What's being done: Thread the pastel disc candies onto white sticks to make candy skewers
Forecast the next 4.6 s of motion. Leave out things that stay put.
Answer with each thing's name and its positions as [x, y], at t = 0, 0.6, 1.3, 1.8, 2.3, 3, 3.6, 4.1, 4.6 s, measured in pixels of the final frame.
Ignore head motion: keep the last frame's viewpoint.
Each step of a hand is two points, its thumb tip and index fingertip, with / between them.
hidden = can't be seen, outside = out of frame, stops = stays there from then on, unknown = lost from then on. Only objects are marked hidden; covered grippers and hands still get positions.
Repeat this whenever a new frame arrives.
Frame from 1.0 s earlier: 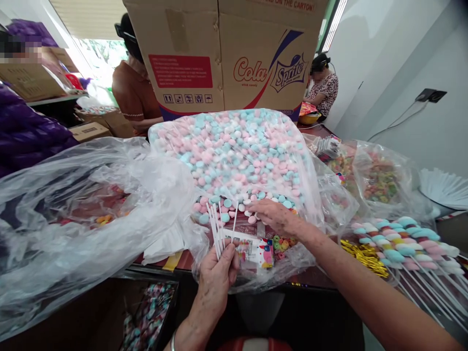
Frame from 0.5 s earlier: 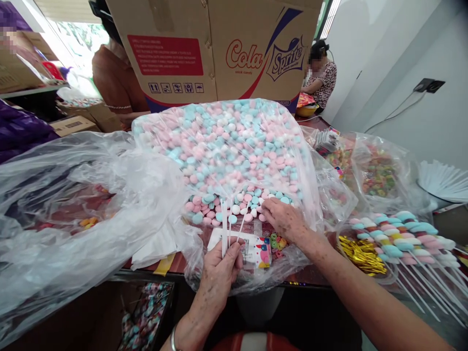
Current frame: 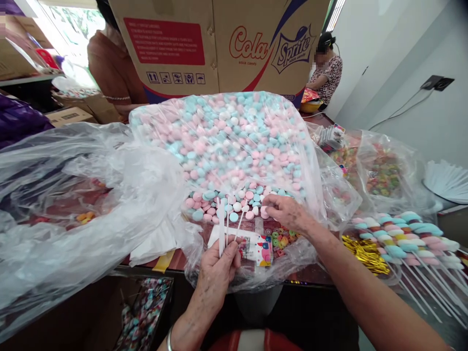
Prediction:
bunch of white sticks: [223, 227] [227, 229] [243, 231] [246, 231] [245, 231] [238, 229] [243, 231] [242, 231] [249, 235]
white skewer stick: [240, 222] [244, 225] [254, 226] [255, 229] [254, 227] [247, 227] [252, 229] [252, 230] [261, 232]
pink disc candy: [265, 212] [264, 214] [272, 204] [271, 209] [265, 210] [247, 229] [251, 231] [251, 231] [259, 236]
left hand: [241, 239]/[241, 243] [243, 243]/[243, 246] [246, 243]/[245, 260] [248, 243]/[249, 257] [251, 243]/[253, 253] [245, 239]/[244, 254] [249, 242]/[248, 258] [249, 243]/[247, 259] [256, 245]/[254, 263]
right hand: [267, 208]/[264, 209] [266, 213]/[264, 215] [271, 205]/[274, 203] [270, 210]/[269, 204] [266, 216]/[259, 206] [288, 212]/[279, 208] [296, 220]/[293, 225] [299, 228]/[296, 234] [297, 222]/[291, 225]

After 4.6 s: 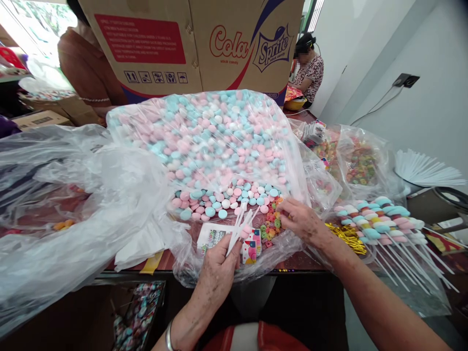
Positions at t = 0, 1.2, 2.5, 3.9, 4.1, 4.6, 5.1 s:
bunch of white sticks: [236, 230] [248, 234] [220, 230] [233, 228] stops
white skewer stick: [247, 227] [256, 236] [236, 226] [242, 226] stops
pink disc candy: [246, 231] [254, 239] [234, 230] [240, 231] stops
orange ring candy: [279, 208] [267, 213] [238, 222] [245, 224] [247, 224] [248, 224] [244, 224]
blue and white disc candy: hidden hidden [261, 202] [262, 200] [260, 204] [256, 207] [248, 213]
left hand: [242, 240]/[241, 257] [250, 243]/[247, 263] [230, 241]/[232, 252] [236, 239]/[236, 255] [236, 239]/[237, 255] [238, 238]/[243, 246] [237, 238]/[240, 248]
right hand: [283, 215]/[278, 219] [272, 219]/[264, 215] [266, 203]/[262, 202] [258, 202]/[260, 200] [260, 204]/[263, 201] [257, 209]/[252, 202] [252, 218]/[244, 207]

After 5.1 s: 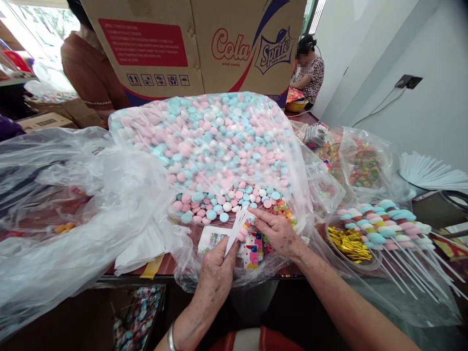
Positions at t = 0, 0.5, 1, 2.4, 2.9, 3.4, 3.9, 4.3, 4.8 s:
bunch of white sticks: [236, 230] [227, 226] [222, 231] [245, 235] [244, 236] [242, 236] [208, 236] [207, 237] [212, 235]
white skewer stick: [244, 231] [236, 227] [232, 230] [249, 233] [250, 235] [249, 238] [225, 228] stops
pink disc candy: [242, 235] [234, 231] [230, 234] hidden [248, 241] [246, 243] [222, 234] stops
orange ring candy: [246, 227] [237, 224] [234, 227] hidden hidden hidden [226, 227] stops
blue and white disc candy: [250, 216] [240, 220] [236, 222] hidden hidden [253, 235] [228, 220] stops
yellow ring candy: hidden hidden hidden [263, 212] [264, 217] [257, 228] [232, 211] [231, 213] [235, 213]
left hand: [239, 242]/[242, 252] [236, 236]/[236, 252] [232, 240]/[230, 260] [243, 244]/[246, 255] [245, 244]/[247, 257] [243, 246]/[245, 258] [225, 238]/[219, 261] [222, 241]/[215, 265] [226, 239]/[220, 266]
right hand: [254, 222]/[245, 210] [270, 208]/[258, 201] [281, 217]/[279, 221] [264, 213]/[264, 211] [268, 214]/[264, 210] [258, 232]/[253, 229] [259, 209]/[252, 210] [254, 210]/[250, 215] [250, 208]/[247, 210]

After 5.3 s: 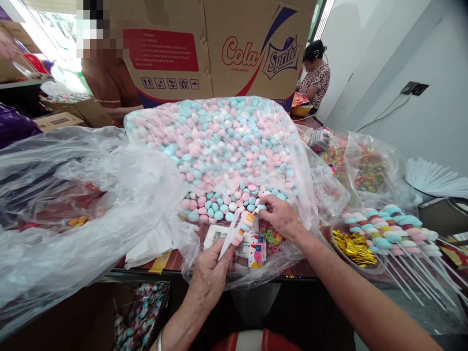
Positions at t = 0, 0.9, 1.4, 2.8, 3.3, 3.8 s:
bunch of white sticks: [230, 234] [239, 234] [233, 233] [223, 218] [217, 229] [217, 231]
blue and white disc candy: [261, 208] [261, 211] [253, 219] hidden hidden hidden
left hand: [236, 242]/[234, 261] [242, 243]/[243, 256] [241, 240]/[238, 260] [242, 230]/[238, 233] [235, 236]/[234, 244] [233, 240]/[233, 253]
right hand: [260, 211]/[257, 208] [262, 214]/[258, 205] [257, 223]/[249, 214] [419, 202]/[424, 203] [267, 206]/[256, 205] [252, 214]/[247, 215]

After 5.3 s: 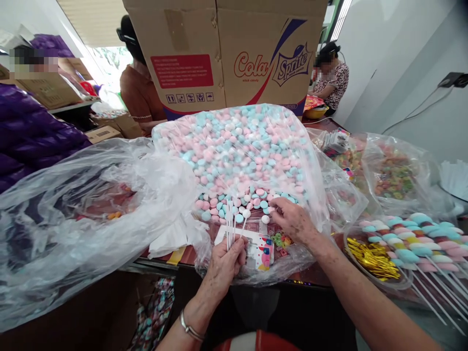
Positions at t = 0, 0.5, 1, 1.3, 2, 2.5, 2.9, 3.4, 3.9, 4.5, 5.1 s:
bunch of white sticks: [230, 227] [231, 227] [230, 226] [246, 229] [251, 227] [248, 226] [244, 227] [241, 227] [240, 228] [243, 228] [251, 231]
pink and white disc candy: [265, 218] [264, 219] [268, 213] [272, 208] [272, 209] [266, 213] [254, 224] [252, 228] [251, 226] [253, 227] [259, 233]
left hand: [244, 238]/[247, 244] [245, 238]/[248, 249] [244, 235]/[247, 239] [247, 241]/[249, 252] [253, 239]/[252, 255] [253, 239]/[253, 251] [252, 238]/[253, 249] [248, 239]/[252, 247] [249, 239]/[252, 246] [249, 239]/[253, 249] [255, 242]/[256, 256]
right hand: [272, 212]/[267, 211] [266, 217]/[263, 220] [266, 223]/[258, 222] [272, 208]/[270, 203] [273, 209]/[271, 203] [267, 217]/[262, 207] [257, 230]/[246, 220] [293, 211]/[288, 212] [289, 215]/[287, 218] [288, 217]/[284, 219] [274, 214]/[271, 213]

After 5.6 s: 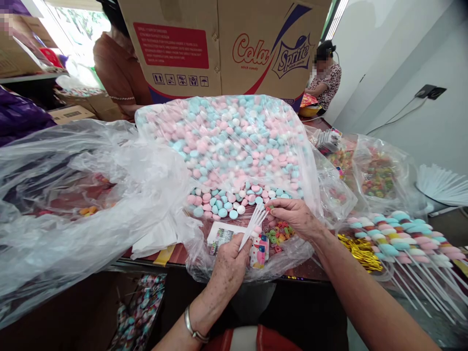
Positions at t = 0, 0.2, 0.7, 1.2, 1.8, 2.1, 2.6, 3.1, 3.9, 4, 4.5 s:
bunch of white sticks: [249, 228] [250, 228] [250, 229] [245, 226] [233, 224] [232, 225] [229, 225] [228, 226] [228, 226] [229, 225] [244, 226]
pink and white disc candy: [257, 230] [257, 230] [257, 232] [252, 231] [246, 224] [245, 222] [243, 222] [244, 223] [244, 222] [243, 221] [253, 228]
red ring candy: [268, 208] [269, 211] [271, 214] [257, 224] [249, 218] [248, 217] [246, 215] [247, 216] [247, 215] [248, 216] [257, 221]
blue and white disc candy: hidden hidden hidden hidden hidden hidden hidden hidden [252, 208] [254, 207] [267, 200]
left hand: [253, 240]/[252, 253] [252, 241]/[252, 254] [252, 240]/[249, 256] [250, 239]/[250, 254] [244, 236]/[246, 247] [243, 236]/[245, 246] [242, 235]/[243, 245] [243, 234]/[243, 244] [242, 235]/[243, 245] [243, 235]/[244, 243] [249, 239]/[249, 253]
right hand: [270, 211]/[265, 207] [271, 216]/[263, 210] [272, 215]/[265, 208] [268, 218]/[257, 210] [267, 203]/[264, 199] [258, 207]/[255, 206] [252, 214]/[248, 215] [263, 214]/[254, 212] [255, 212]/[250, 212] [254, 212]/[248, 212] [269, 199]/[271, 197]

